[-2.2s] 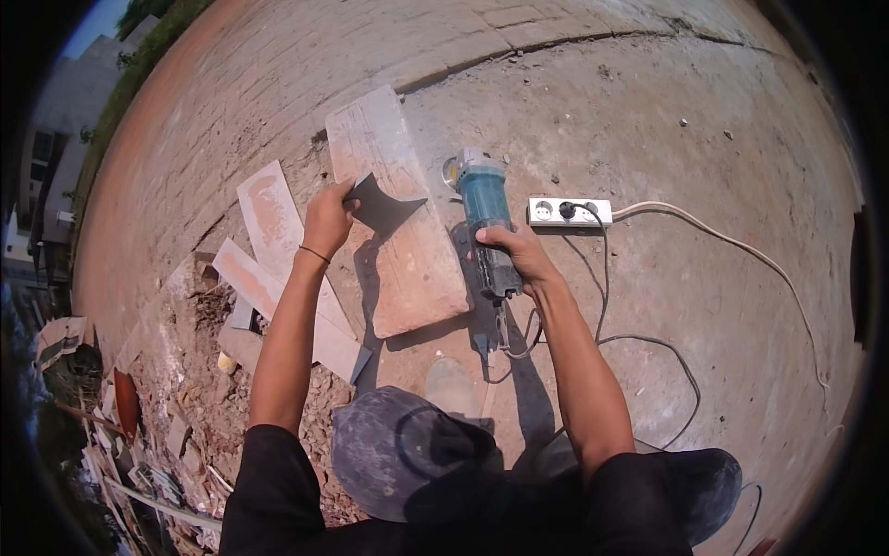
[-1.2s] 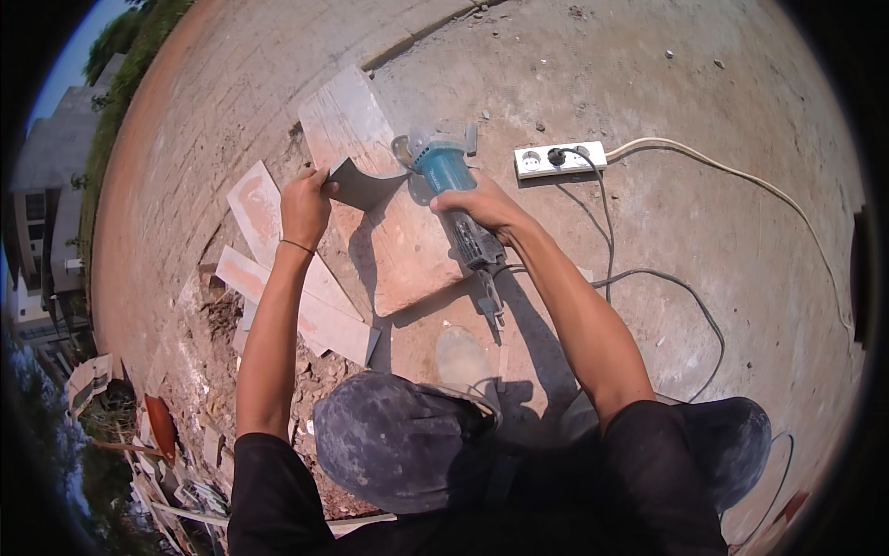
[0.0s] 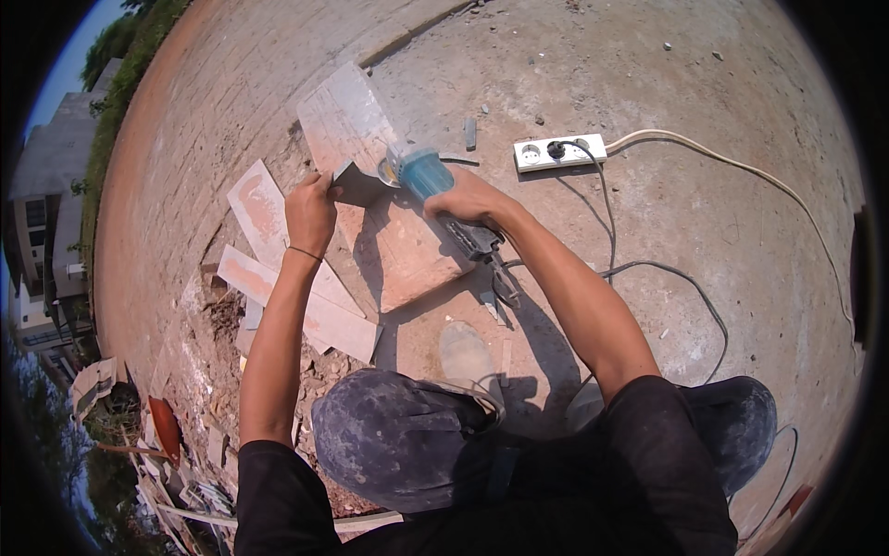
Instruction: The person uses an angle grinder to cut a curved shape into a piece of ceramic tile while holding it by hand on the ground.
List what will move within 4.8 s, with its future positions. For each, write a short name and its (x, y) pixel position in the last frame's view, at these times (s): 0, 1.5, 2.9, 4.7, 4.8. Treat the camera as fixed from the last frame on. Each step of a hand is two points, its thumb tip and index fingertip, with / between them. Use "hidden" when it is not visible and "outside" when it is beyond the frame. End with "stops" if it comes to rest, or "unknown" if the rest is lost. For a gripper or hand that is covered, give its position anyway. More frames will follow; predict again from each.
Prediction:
right hand: (427, 213)/(434, 193) (425, 213)/(430, 186) (433, 209)/(442, 187) (433, 209)/(450, 172) (436, 208)/(454, 170)

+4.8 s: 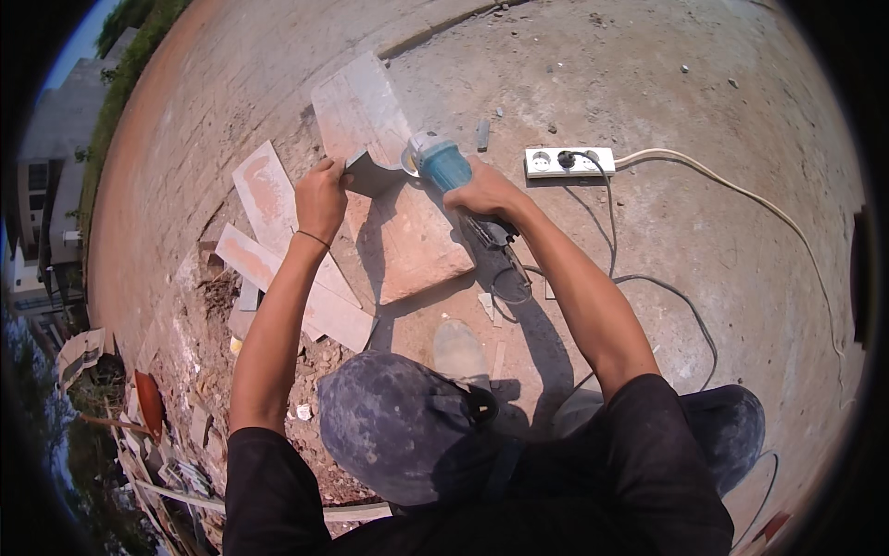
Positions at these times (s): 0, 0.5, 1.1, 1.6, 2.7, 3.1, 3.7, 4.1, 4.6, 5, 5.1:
teal angle grinder: (454, 181) (449, 183) (452, 182) (457, 178) (467, 178) stops
right hand: (445, 205)/(465, 170) (442, 209)/(457, 176) (445, 206)/(464, 171) (451, 202)/(467, 169) (457, 203)/(472, 166) stops

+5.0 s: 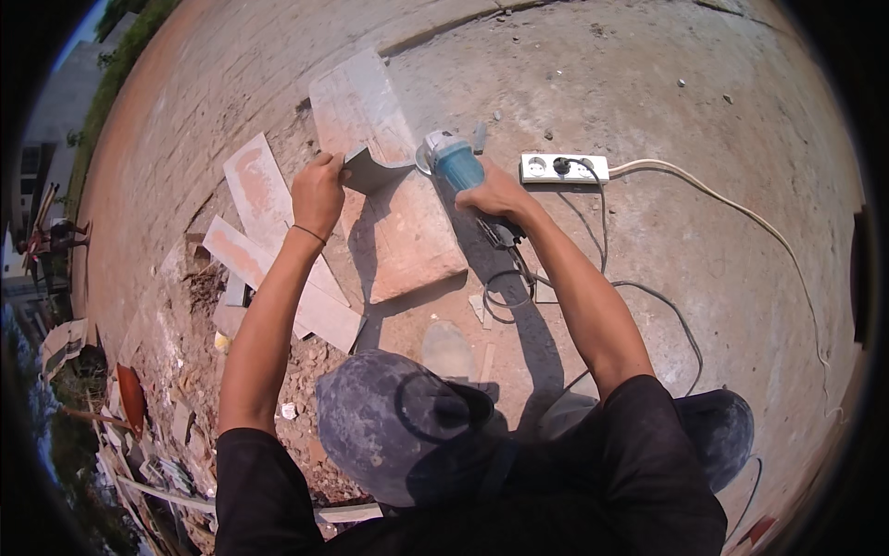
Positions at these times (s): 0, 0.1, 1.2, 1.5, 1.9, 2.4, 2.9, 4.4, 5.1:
teal angle grinder: (465, 179) (466, 182) (480, 178) (490, 177) (473, 179) (477, 181) (483, 180) (468, 179) (468, 177)
dark tile piece with curved cut: (369, 174) (367, 175) (371, 172) (391, 156) stops
left hand: (343, 171)/(343, 157) (344, 173)/(340, 165) (346, 163)/(345, 155) (363, 145)/(365, 135) (363, 149)/(364, 138) stops
right hand: (455, 202)/(475, 167) (456, 204)/(476, 166) (469, 202)/(485, 168) (478, 199)/(492, 167) (463, 203)/(477, 168) (467, 205)/(480, 169) (473, 204)/(486, 171) (460, 203)/(466, 177) (459, 203)/(461, 173)

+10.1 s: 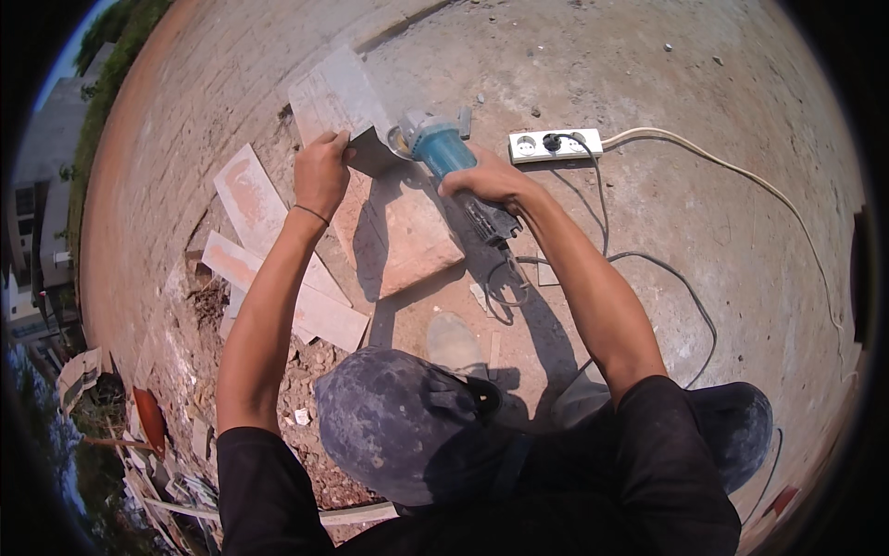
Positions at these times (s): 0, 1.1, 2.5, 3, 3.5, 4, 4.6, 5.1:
teal angle grinder: (451, 164) (449, 168) (454, 165) (465, 159) (478, 158) stops
right hand: (443, 193)/(444, 164) (441, 191)/(444, 164) (445, 191)/(448, 163) (460, 187)/(461, 159) (474, 182)/(478, 152) (470, 183)/(476, 151) (470, 181)/(470, 155) (473, 184)/(475, 149)

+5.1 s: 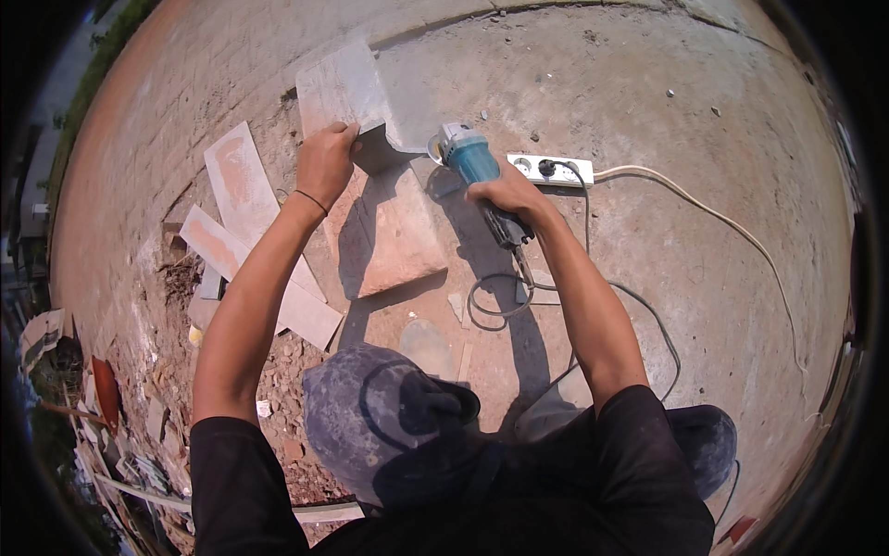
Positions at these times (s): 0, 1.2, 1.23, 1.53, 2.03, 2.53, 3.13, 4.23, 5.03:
teal angle grinder: (479, 174) (460, 175) (461, 174) (483, 174) (468, 175) (455, 174) (460, 172) (456, 168) (458, 179)
right hand: (469, 198)/(475, 163) (451, 199)/(463, 169) (450, 200)/(463, 169) (467, 196)/(479, 166) (457, 198)/(465, 174) (447, 199)/(454, 175) (449, 197)/(459, 172) (444, 193)/(451, 164) (445, 202)/(450, 173)

